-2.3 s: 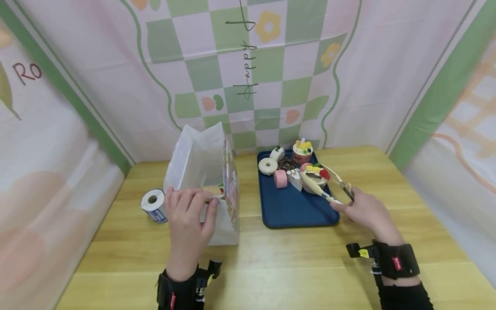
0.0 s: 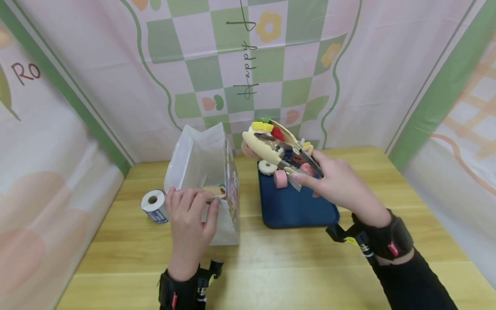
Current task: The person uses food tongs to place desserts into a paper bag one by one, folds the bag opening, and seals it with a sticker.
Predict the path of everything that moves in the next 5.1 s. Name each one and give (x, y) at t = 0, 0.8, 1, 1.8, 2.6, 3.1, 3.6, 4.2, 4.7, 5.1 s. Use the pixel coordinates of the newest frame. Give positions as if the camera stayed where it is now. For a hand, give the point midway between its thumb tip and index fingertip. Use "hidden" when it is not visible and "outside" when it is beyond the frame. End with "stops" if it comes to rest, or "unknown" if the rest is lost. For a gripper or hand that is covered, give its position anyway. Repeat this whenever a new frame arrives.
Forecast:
cream-tipped metal food tongs: (285, 155) (269, 150) (264, 150) (244, 164) (231, 169) (233, 168) (275, 163) (292, 172) (296, 177) (297, 178)
round cake topped with strawberry and yellow fruit: (263, 138) (244, 130) (238, 129) (214, 144) (202, 154) hidden hidden hidden hidden hidden
right hand: (306, 167) (292, 173) (287, 173) (268, 182) (254, 180) (257, 175) (294, 180) (307, 184) (312, 190) (312, 192)

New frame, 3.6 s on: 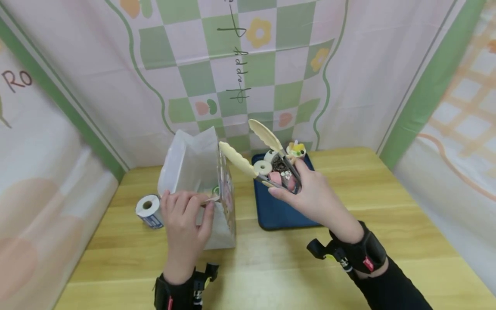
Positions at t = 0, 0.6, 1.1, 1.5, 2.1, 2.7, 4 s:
cream-tipped metal food tongs: (267, 164) (284, 173) (288, 178) (290, 179) (291, 181) (288, 186) (284, 191)
right hand: (286, 181) (299, 185) (304, 191) (305, 192) (305, 194) (303, 197) (302, 198)

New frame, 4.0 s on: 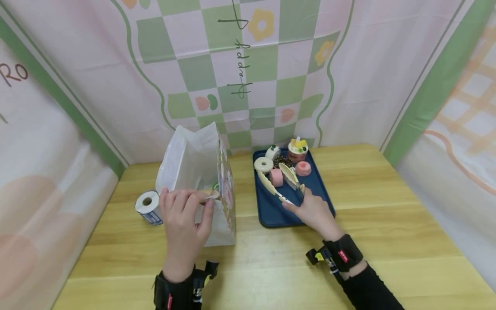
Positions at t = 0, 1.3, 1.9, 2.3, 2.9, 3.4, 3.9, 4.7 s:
cream-tipped metal food tongs: (286, 189) (285, 190) (287, 189) (288, 187) (290, 184) (292, 179) (291, 172) (274, 161)
pink swirl roll cake: (277, 177) (277, 177) (276, 178) (277, 176) (275, 170) (273, 162) (270, 154) (246, 140)
right hand: (305, 196) (304, 197) (306, 197) (306, 196) (305, 194) (304, 192) (304, 189) (291, 180)

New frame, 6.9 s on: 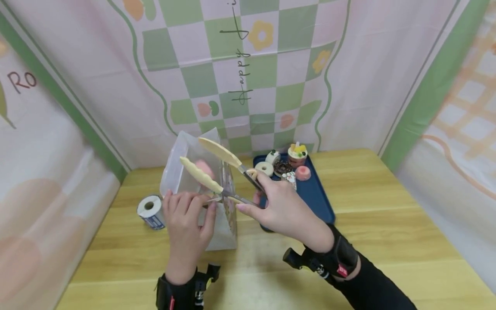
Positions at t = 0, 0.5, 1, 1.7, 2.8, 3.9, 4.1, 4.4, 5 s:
cream-tipped metal food tongs: (231, 178) (249, 174) (272, 174) (290, 178) (298, 183) (300, 188) stops
right hand: (252, 195) (267, 192) (289, 197) (304, 195) (312, 193) (315, 196) stops

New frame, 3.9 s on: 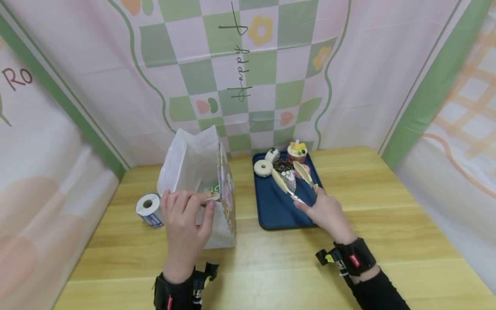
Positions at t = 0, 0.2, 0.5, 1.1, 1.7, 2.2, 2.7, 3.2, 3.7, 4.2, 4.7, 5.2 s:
cream-tipped metal food tongs: (300, 187) (300, 187) (299, 188) (299, 189) (300, 190) (301, 190) (302, 187) (302, 185) (301, 182) (300, 180) (297, 176) (290, 172)
triangular chocolate cake slice with white topping: (288, 180) (288, 180) (288, 180) (288, 180) (288, 180) (290, 178) (291, 174) (290, 171) (288, 167) (285, 163) (280, 158) (273, 153)
right hand: (315, 195) (316, 196) (316, 197) (316, 198) (316, 200) (317, 198) (317, 197) (315, 196) (314, 195) (314, 193) (309, 187) (302, 181)

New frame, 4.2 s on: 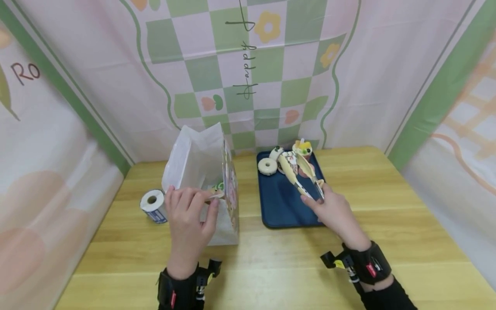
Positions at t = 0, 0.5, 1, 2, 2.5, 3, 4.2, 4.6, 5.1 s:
cream-tipped metal food tongs: (305, 179) (303, 176) (295, 171) (275, 162) (261, 167) (247, 171) (233, 175) (254, 172) (279, 173)
triangular chocolate cake slice with white topping: (291, 162) (286, 157) (279, 152) (254, 139) (235, 143) (220, 148) hidden (203, 183) (203, 183)
right hand: (319, 192) (314, 186) (307, 180) (292, 182) (279, 187) (268, 191) (255, 198) (275, 194) (296, 194)

